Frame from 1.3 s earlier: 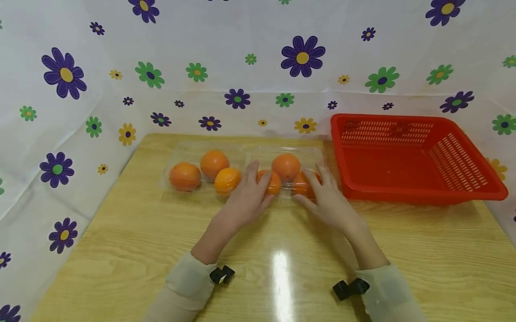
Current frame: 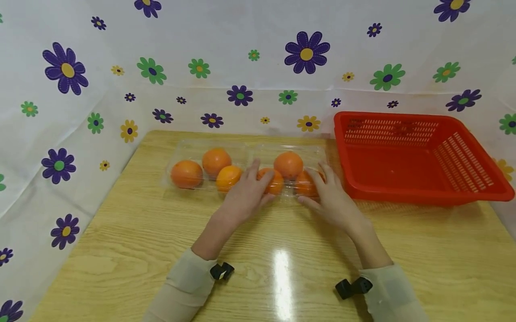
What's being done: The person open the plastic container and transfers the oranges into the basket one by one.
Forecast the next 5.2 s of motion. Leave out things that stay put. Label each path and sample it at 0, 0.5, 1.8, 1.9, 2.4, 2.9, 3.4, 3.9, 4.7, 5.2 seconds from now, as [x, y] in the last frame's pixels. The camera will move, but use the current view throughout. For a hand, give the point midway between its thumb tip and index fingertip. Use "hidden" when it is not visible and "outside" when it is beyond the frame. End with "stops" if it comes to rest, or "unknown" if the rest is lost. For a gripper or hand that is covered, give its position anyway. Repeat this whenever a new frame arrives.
right hand: [290, 182] [292, 181] [301, 180] stops

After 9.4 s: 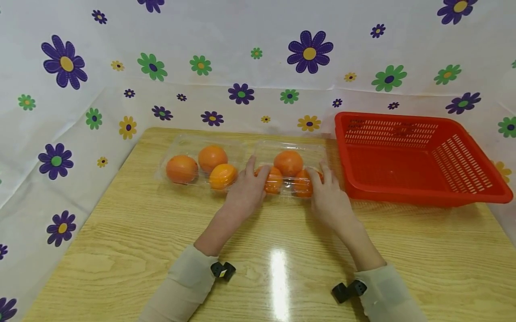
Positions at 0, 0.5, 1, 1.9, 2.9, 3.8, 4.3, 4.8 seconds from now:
clear plastic clamshell container: [289, 170] [288, 170] [288, 169] [288, 169] [289, 167] [290, 165] [292, 159] [292, 154]
left hand: [257, 178] [257, 177] [255, 175] [252, 173] [245, 169] stops
right hand: [300, 179] [300, 178] [299, 179] [301, 173] [304, 160] [311, 136] [318, 118] [322, 110]

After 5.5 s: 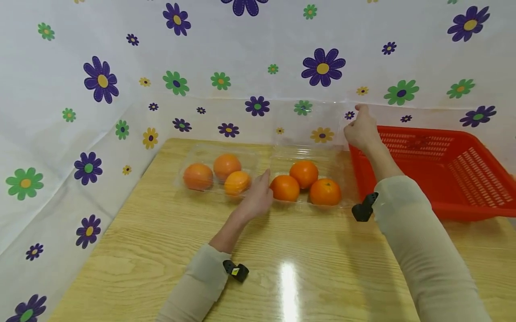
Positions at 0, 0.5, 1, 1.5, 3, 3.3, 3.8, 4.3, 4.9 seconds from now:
clear plastic clamshell container: [306, 163] [307, 164] [306, 164] [304, 165] [305, 165] [306, 166] [305, 171] [307, 175] [306, 179]
orange: [325, 192] [325, 192] [325, 192] [325, 192] [322, 193] [322, 195] [321, 201] [322, 205] [323, 208]
right hand: [339, 118] [336, 131] [309, 155] [299, 178] [301, 186] [300, 188] [299, 195] [301, 195] [300, 206]

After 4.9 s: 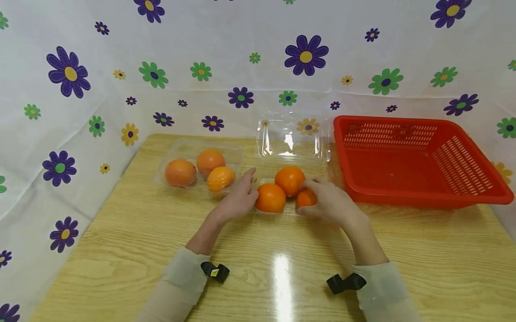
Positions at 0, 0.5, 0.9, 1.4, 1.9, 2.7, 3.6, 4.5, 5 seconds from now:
clear plastic clamshell container: [293, 172] [294, 179] [294, 181] stops
orange: [310, 200] [312, 205] [312, 207] [311, 207] [310, 203] [318, 180] [358, 147] [366, 160] [364, 164]
right hand: [287, 199] [292, 204] [292, 206] [290, 206] [289, 200] [296, 179] [334, 144] [342, 159] [341, 163]

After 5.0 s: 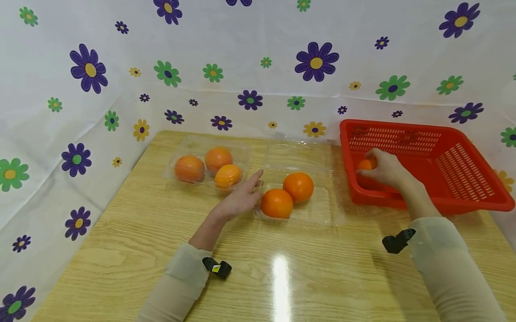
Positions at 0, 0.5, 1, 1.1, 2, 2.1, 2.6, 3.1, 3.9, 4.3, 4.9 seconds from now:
right hand: [347, 166] [346, 167] [346, 166] [346, 167] [348, 165] [349, 164] [345, 158] [338, 161] [323, 169] [306, 177] [285, 186]

